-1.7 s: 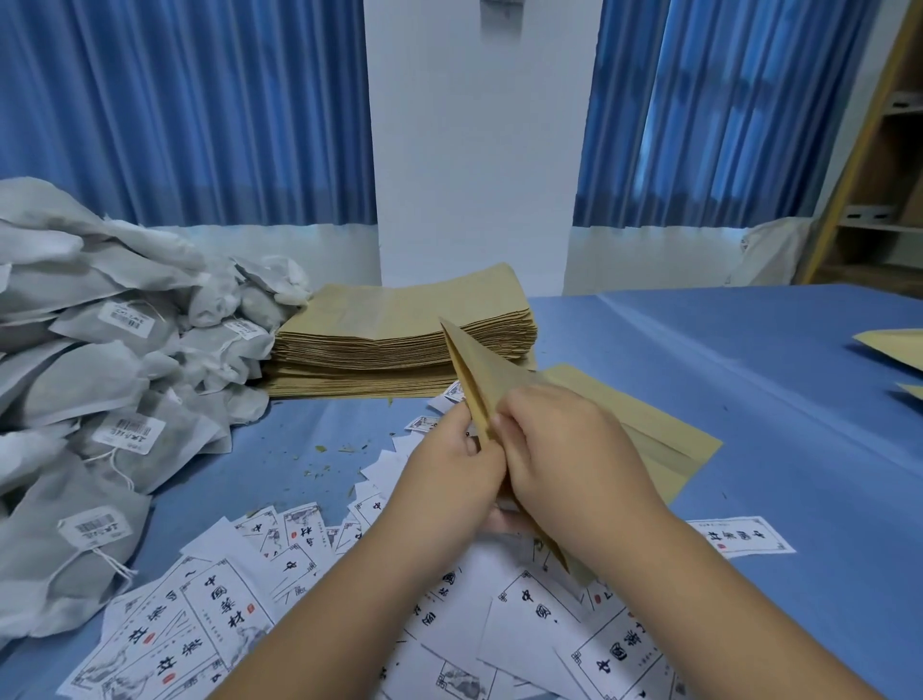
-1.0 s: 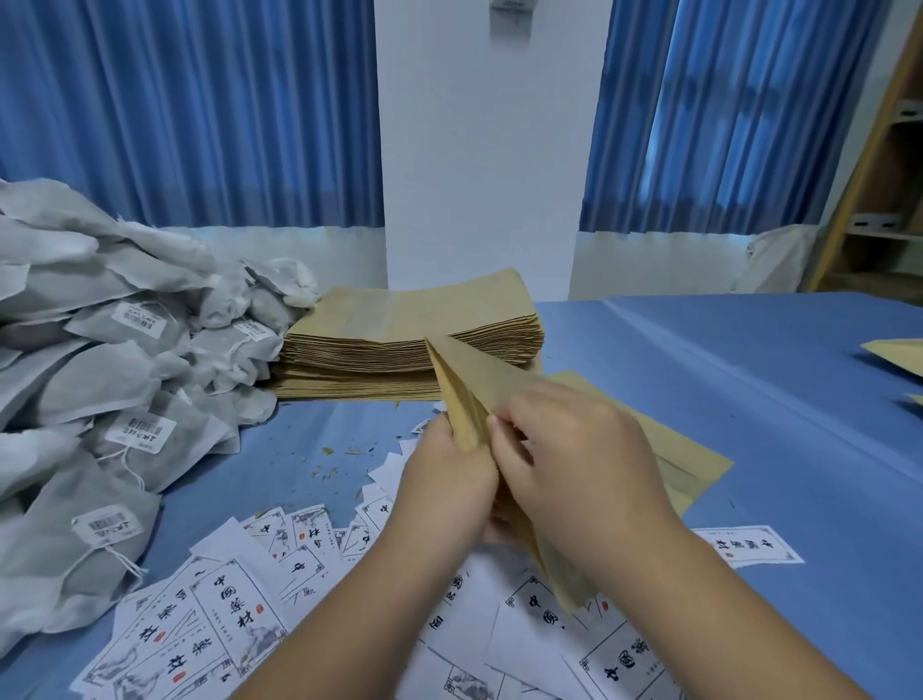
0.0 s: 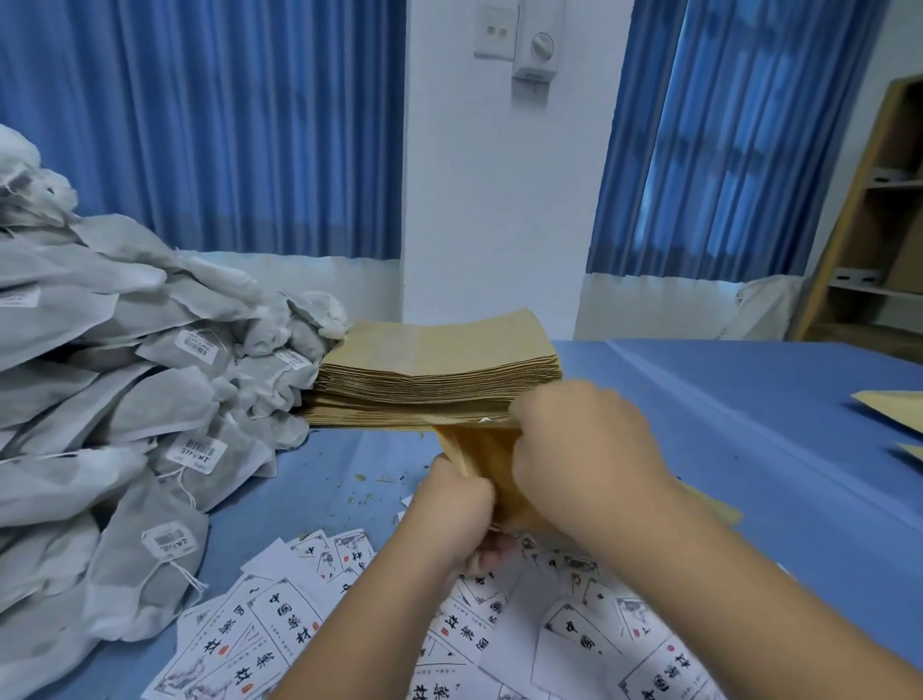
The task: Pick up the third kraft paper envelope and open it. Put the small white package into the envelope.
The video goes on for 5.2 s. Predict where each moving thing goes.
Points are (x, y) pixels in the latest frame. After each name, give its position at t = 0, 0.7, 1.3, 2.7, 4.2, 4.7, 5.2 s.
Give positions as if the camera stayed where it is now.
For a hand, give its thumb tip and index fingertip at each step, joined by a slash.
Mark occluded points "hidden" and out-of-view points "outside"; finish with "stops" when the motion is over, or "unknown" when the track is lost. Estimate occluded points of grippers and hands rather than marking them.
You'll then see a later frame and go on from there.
kraft paper envelope: (555, 483) (545, 436) (489, 434) (508, 412) (506, 440) (514, 437) (505, 436)
small white sachet: (224, 279) (224, 279) (224, 279) (268, 238) (419, 394) (415, 391) (431, 399)
left hand: (489, 494)/(501, 491) (430, 468)/(445, 403) (389, 445)/(387, 439) (253, 244)/(235, 261) (429, 409)/(426, 386) (387, 391)/(413, 367) (429, 379)/(445, 367)
right hand: (542, 433)/(542, 441) (547, 352)/(506, 362) (486, 349)/(448, 365) (500, 347)/(475, 357) (474, 362)/(452, 377) (479, 357)/(449, 367) (454, 353)/(422, 364)

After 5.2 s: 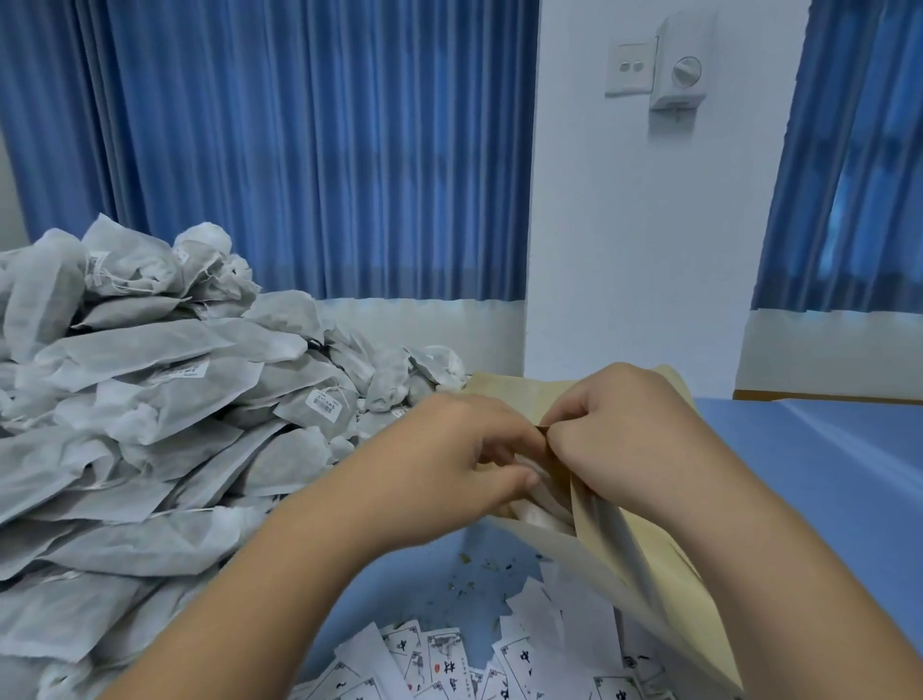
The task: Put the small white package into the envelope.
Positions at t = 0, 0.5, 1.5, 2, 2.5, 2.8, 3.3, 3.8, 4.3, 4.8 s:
kraft paper envelope: (635, 563) (560, 556) (571, 565) (613, 561) (618, 572) (630, 562) (610, 562) (572, 549) (568, 549) (604, 544)
small white sachet: (537, 502) (491, 518) (484, 524) hidden hidden hidden hidden hidden hidden hidden
small white sachet: (170, 346) (170, 346) (262, 310) (498, 480) (507, 519) (526, 474) (512, 489) (499, 503) (500, 501) (523, 477)
small white sachet: (288, 380) (288, 380) (288, 380) (288, 380) (288, 380) (288, 380) (288, 380) (287, 354) (311, 332) (488, 361)
left hand: (535, 473)/(556, 460) (289, 399)/(289, 330) (268, 342)/(263, 296) (476, 469)/(531, 424) (478, 495)/(497, 503) (564, 516)/(551, 488) (509, 496)/(516, 523) (291, 363)/(269, 336) (282, 322)/(296, 312) (448, 352)/(477, 333)
right hand: (568, 442)/(529, 453) (526, 458)/(494, 469) (526, 460)/(492, 474) (560, 444)/(523, 456) (535, 453)/(500, 461) (555, 432)/(516, 442) (544, 427)/(506, 436) (524, 438)/(496, 452) (527, 442)/(497, 455) (555, 420)/(524, 434)

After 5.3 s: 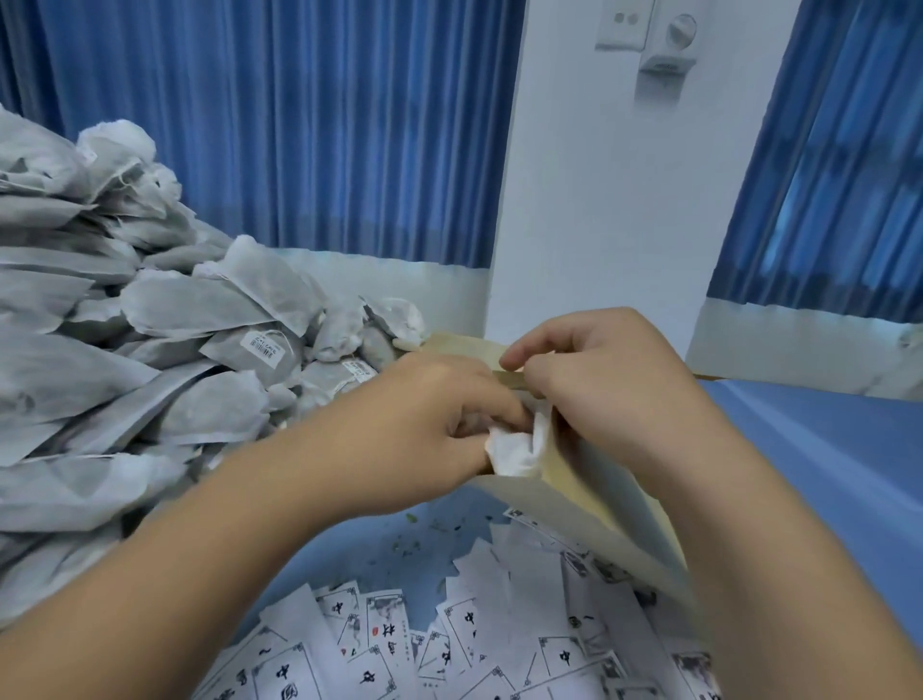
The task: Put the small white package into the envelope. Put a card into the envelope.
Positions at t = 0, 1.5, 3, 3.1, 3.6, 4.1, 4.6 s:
kraft paper envelope: (606, 498) (671, 499) (676, 495) (670, 491) (663, 511) (703, 568) (766, 688)
small white sachet: (519, 440) (627, 483) (609, 470) (602, 472) (594, 473) (616, 544) outside
white printed card: hidden (546, 599) (496, 403) (535, 398) hidden hidden hidden
left hand: (504, 440)/(537, 455) (560, 638)/(580, 542) (483, 386)/(474, 377) (505, 383)/(511, 389) (583, 510)/(619, 521) (543, 547)/(616, 568) outside/(724, 601)
right hand: (536, 372)/(496, 376) (627, 384)/(583, 386) (605, 385)/(583, 390) (605, 390)/(577, 396) (589, 399)/(568, 401) (615, 450)/(577, 444) (745, 698)/(713, 663)

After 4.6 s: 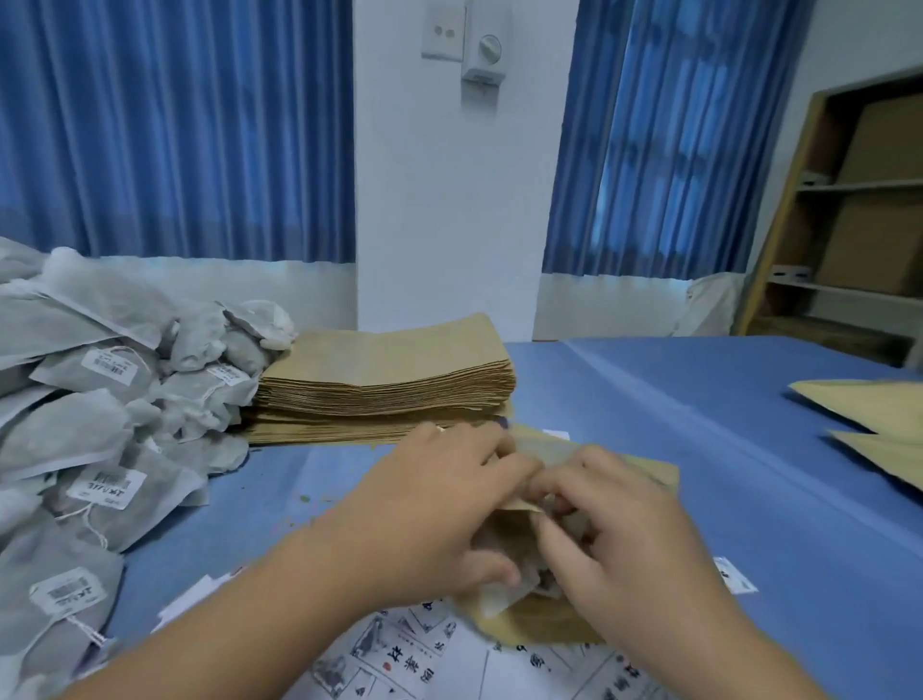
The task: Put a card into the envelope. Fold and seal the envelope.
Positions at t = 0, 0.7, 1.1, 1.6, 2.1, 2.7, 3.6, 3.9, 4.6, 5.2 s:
kraft paper envelope: (555, 520) (589, 531) (589, 530) (583, 531) (587, 513) (634, 519) (610, 519) (591, 524) (586, 516) (588, 512)
left hand: (516, 567)/(534, 479) (465, 561)/(516, 526) (476, 584)/(533, 558) (496, 608)/(549, 582) (472, 636)/(506, 600) (499, 577)/(541, 542) (548, 567)/(573, 555) (531, 614)/(566, 575) (558, 618)/(569, 560) (444, 526)/(466, 522)
right hand: (540, 526)/(522, 513) (609, 634)/(561, 572) (597, 635)/(550, 577) (590, 680)/(560, 617) (579, 665)/(564, 648) (624, 585)/(611, 567) (621, 594)/(644, 640) (604, 652)/(585, 643) (614, 627)/(617, 639) (701, 585)/(682, 560)

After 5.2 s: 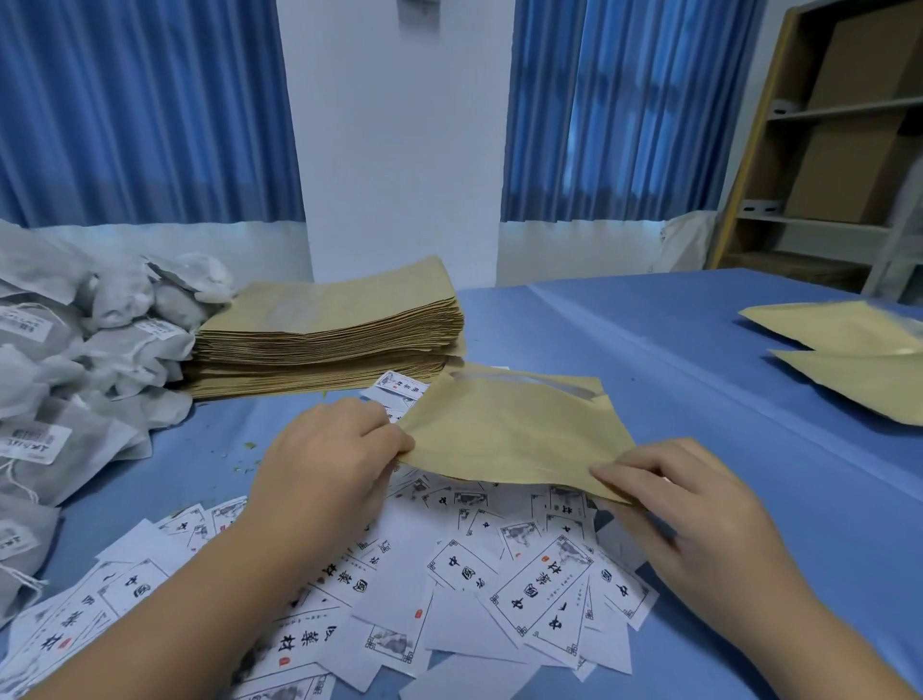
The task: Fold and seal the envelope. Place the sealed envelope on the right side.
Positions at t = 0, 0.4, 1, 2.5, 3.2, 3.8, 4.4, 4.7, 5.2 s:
kraft paper envelope: (512, 430) (518, 435) (520, 431) (498, 423) (563, 422) (733, 296) (709, 334) stops
pile of white printed cards: (397, 570) (397, 570) (397, 570) (397, 570) (397, 570) (397, 570) (423, 544) (407, 544) (403, 491)
left hand: (376, 455)/(396, 450) (403, 454)/(412, 457) (415, 496)/(438, 494) (443, 498)/(457, 490) (457, 483)/(509, 466) (617, 373)/(606, 335) (628, 644)/(603, 521) (597, 651)/(565, 510) (471, 504)/(453, 436)
right hand: (612, 485)/(599, 465) (635, 491)/(617, 478) (623, 496)/(610, 491) (527, 467)/(532, 475) (629, 503)/(601, 443) (787, 330)/(772, 333) (611, 545)/(580, 452) (585, 585)/(540, 482) (466, 463)/(466, 417)

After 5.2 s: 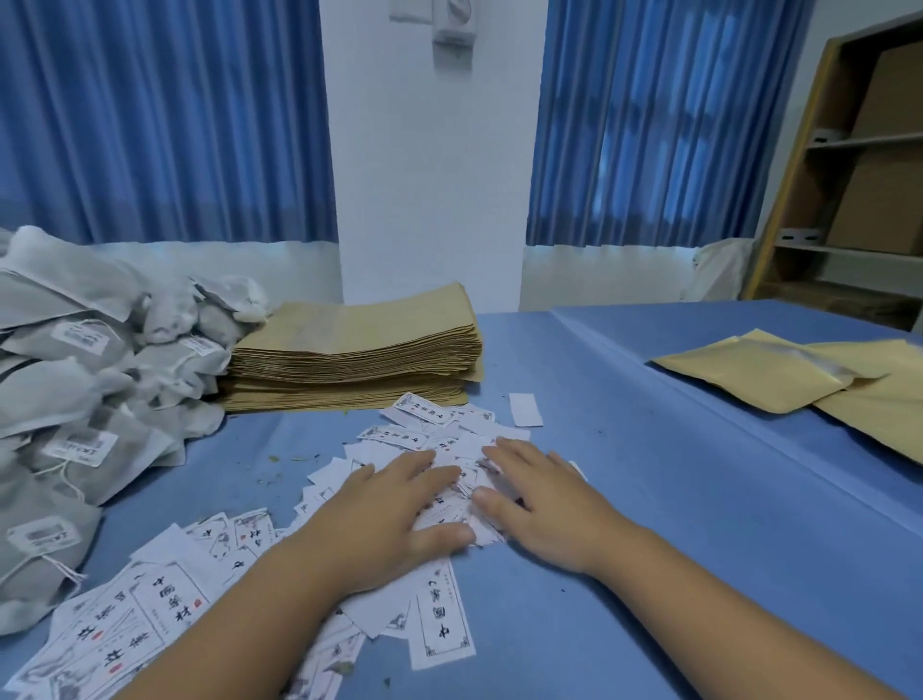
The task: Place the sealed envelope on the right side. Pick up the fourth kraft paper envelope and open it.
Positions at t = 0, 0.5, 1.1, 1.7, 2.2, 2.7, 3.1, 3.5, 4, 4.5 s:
kraft paper envelope: (361, 322) (361, 322) (352, 324) (368, 386) (475, 437) (488, 472) (485, 472) (488, 473) (490, 470) (500, 466)
pile of white printed cards: (404, 512) (304, 597) stops
left hand: (473, 529)/(462, 461) (347, 437)/(350, 422) (340, 400)/(343, 386) (293, 435)/(320, 387) (291, 379)/(356, 395) (352, 421)/(381, 440) (357, 429)/(364, 443) (357, 433)/(367, 442) (354, 435)/(365, 453) (389, 430)/(376, 444)
right hand: (472, 488)/(476, 442) (413, 377)/(409, 330) (421, 335)/(404, 333) (388, 463)/(345, 445) (373, 458)/(361, 448) (326, 436)/(335, 416) (330, 450)/(356, 455) (332, 445)/(361, 459) (329, 458)/(356, 472) (365, 436)/(385, 449)

